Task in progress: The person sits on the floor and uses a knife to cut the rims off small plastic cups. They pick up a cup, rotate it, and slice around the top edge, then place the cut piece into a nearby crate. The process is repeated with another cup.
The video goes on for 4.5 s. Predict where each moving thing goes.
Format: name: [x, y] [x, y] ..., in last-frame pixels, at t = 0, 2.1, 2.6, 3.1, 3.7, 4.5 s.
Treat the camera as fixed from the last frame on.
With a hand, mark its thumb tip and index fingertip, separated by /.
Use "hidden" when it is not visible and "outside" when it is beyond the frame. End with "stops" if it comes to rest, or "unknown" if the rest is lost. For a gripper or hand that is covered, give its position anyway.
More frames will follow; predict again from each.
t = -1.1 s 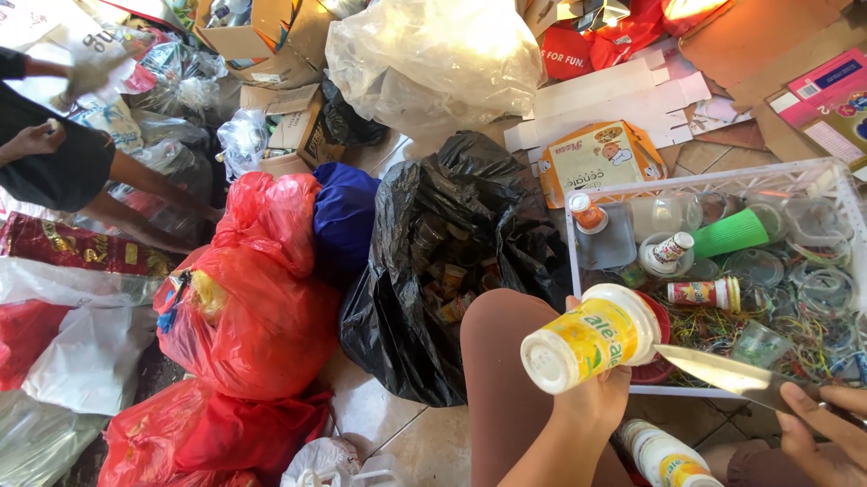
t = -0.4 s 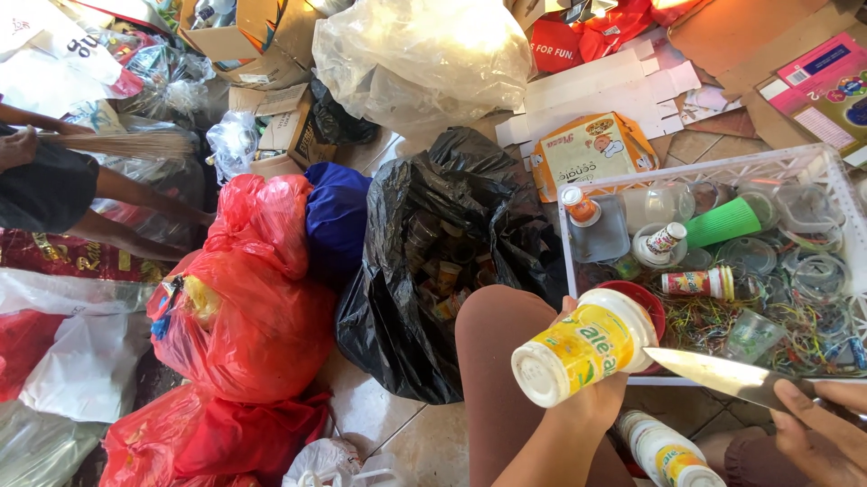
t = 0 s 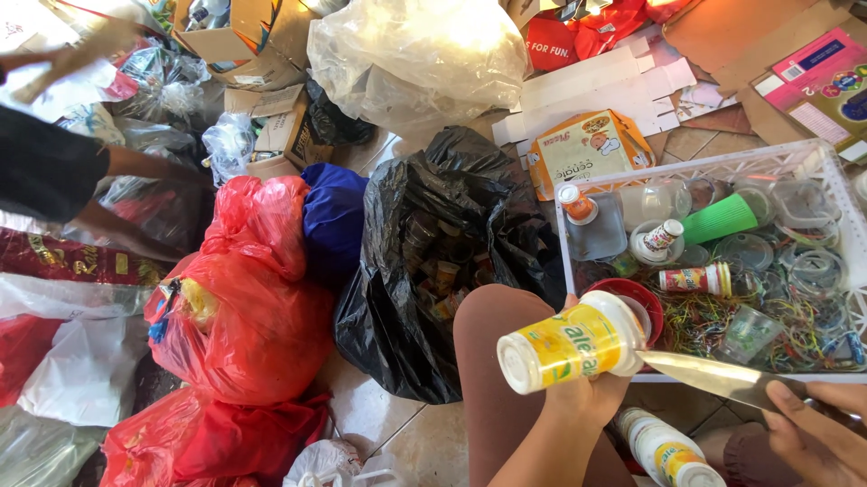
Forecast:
kitchen knife: [725, 380] [806, 348] [837, 346] [773, 320] outside outside
yellow Ale-Ale plastic cup: [569, 345] [646, 382] [675, 396] [691, 396] [747, 420] [811, 410]
left hand: [565, 304]/[605, 306] [629, 321]/[649, 341] [640, 327]/[658, 356] [653, 327]/[668, 350] [751, 358]/[753, 377] [747, 349]/[756, 375]
right hand: [771, 414]/[772, 394] [781, 385]/[776, 352] [742, 389]/[752, 341] [740, 377]/[753, 337] [831, 353]/outside outside

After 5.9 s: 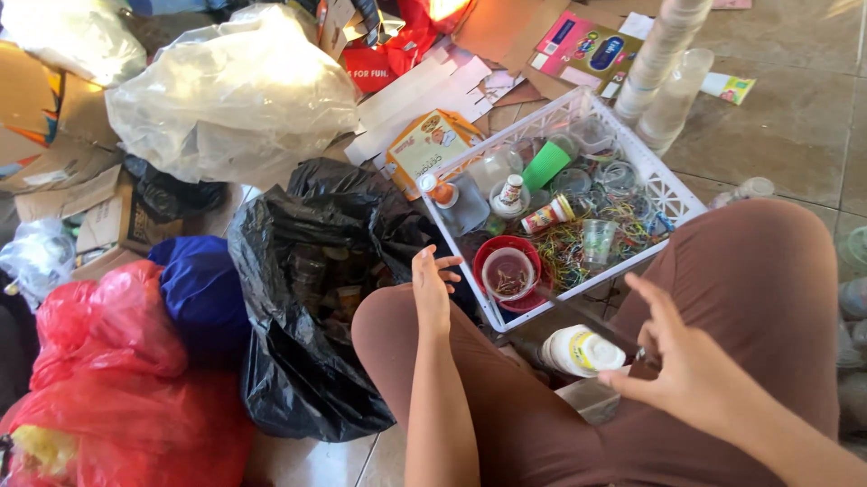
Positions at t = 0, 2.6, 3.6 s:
kitchen knife: [607, 333] [595, 210] [607, 202]
left hand: [423, 252]/[436, 246] [379, 383]/[371, 374] [599, 276]/[574, 215]
right hand: [602, 378]/[637, 279] [563, 190]/[571, 187] [599, 233]/[596, 234]

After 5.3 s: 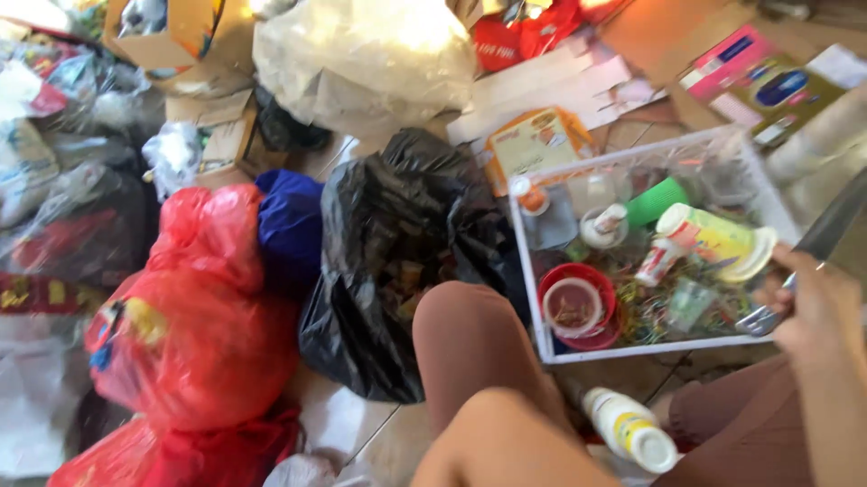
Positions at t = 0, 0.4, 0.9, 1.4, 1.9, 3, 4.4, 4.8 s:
kitchen knife: [817, 246] [782, 311] [760, 290] [734, 295] [736, 295] [672, 312] [656, 329] [661, 315]
yellow and green Teh Gelas cup: [715, 242] [750, 265] [712, 305] [654, 294] [639, 289] [645, 278] [607, 246] [624, 254]
left hand: outside [694, 345]/[652, 287] [699, 349]/[680, 268] [675, 331]/[662, 270] [663, 328]/[651, 270] [611, 269]/[646, 284] [598, 263]/[597, 246] [624, 283]/[604, 246]
right hand: [776, 251]/[775, 246] [778, 303]/[773, 303] [720, 326]/[718, 327] [696, 324]/[686, 307] [694, 320]/[685, 305] [680, 327]/[670, 340] [665, 338]/[660, 350] [671, 333]/[662, 341]

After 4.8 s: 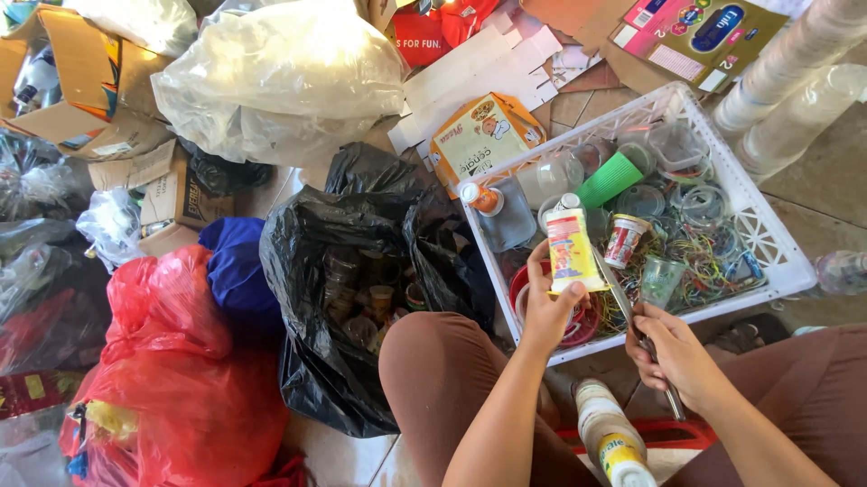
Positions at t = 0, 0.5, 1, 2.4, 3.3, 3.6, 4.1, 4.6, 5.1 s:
yellow and green Teh Gelas cup: [573, 249] [575, 252] [539, 244] [564, 258] [564, 251] [569, 254] [590, 264] [552, 252] [538, 245]
left hand: [578, 282]/[553, 243] [580, 284]/[549, 245] [550, 268]/[521, 243] [597, 283]/[530, 255] [563, 276]/[547, 255] [581, 283]/[548, 249] [606, 300]/[565, 256] [577, 281]/[530, 251] [547, 271]/[502, 251]

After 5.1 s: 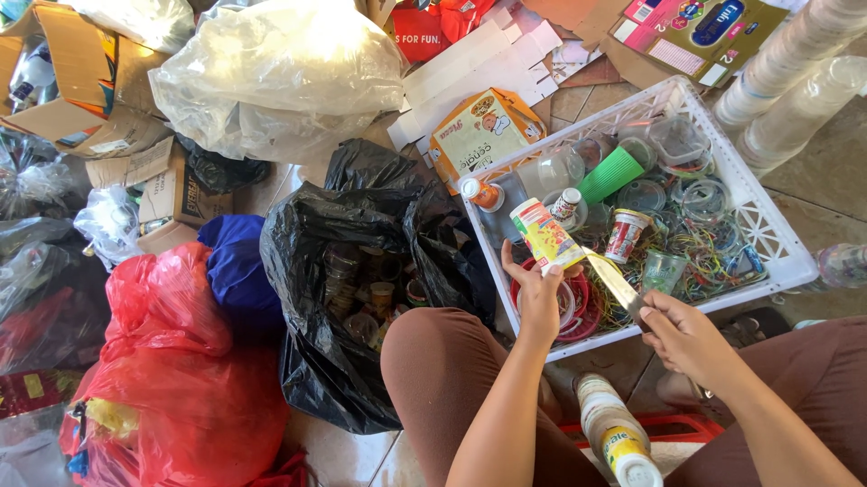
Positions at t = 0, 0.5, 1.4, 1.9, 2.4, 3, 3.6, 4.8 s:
kitchen knife: [625, 294] [621, 297] [647, 286] [633, 291] [612, 297] [624, 295] [602, 302] [579, 282]
yellow and green Teh Gelas cup: [546, 237] [542, 236] [603, 265] [581, 255] [536, 241] [547, 239] [532, 250] [498, 241]
left hand: [555, 262]/[509, 244] [552, 268]/[521, 233] [621, 310]/[561, 241] [603, 296]/[540, 241] [569, 272]/[505, 238] [571, 277]/[534, 240] [560, 281]/[521, 246] [503, 274]/[483, 257]
right hand: [643, 312]/[641, 326] [641, 318]/[634, 326] [660, 304]/[647, 308] [648, 307]/[643, 320] [634, 317]/[624, 325] [640, 313]/[631, 321] [621, 315]/[621, 323] [594, 305]/[583, 303]

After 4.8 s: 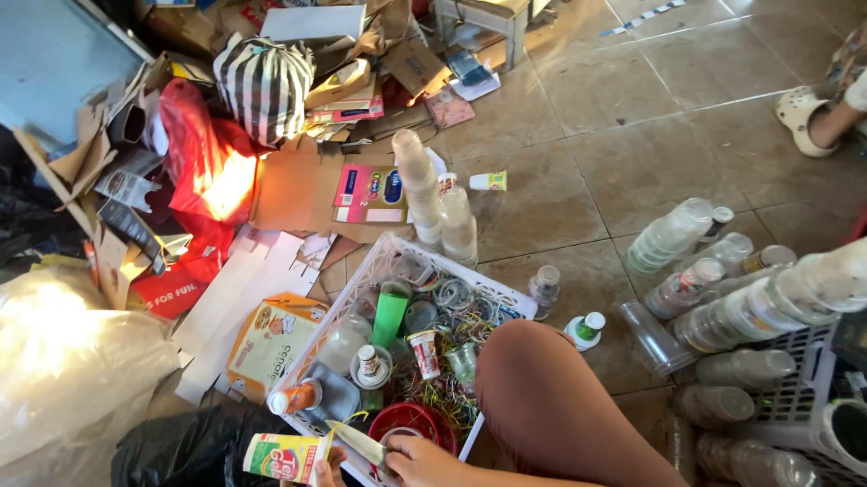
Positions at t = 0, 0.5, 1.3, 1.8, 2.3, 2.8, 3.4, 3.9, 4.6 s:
kitchen knife: [366, 448] [384, 445] [433, 426] [435, 436] [443, 429] [441, 426] [445, 420] [450, 427] [448, 427]
yellow and green Teh Gelas cup: [287, 457] [316, 437] [360, 407] [357, 413] [378, 408] [373, 405] [388, 409] stops
right hand: [388, 460]/[382, 463] [411, 456]/[397, 459] [455, 437]/[447, 435] [461, 443]/[451, 447] [464, 440]/[460, 450] [463, 443]/[457, 451] [466, 436]/[458, 444] [469, 444]/[458, 448] [469, 443]/[464, 454]

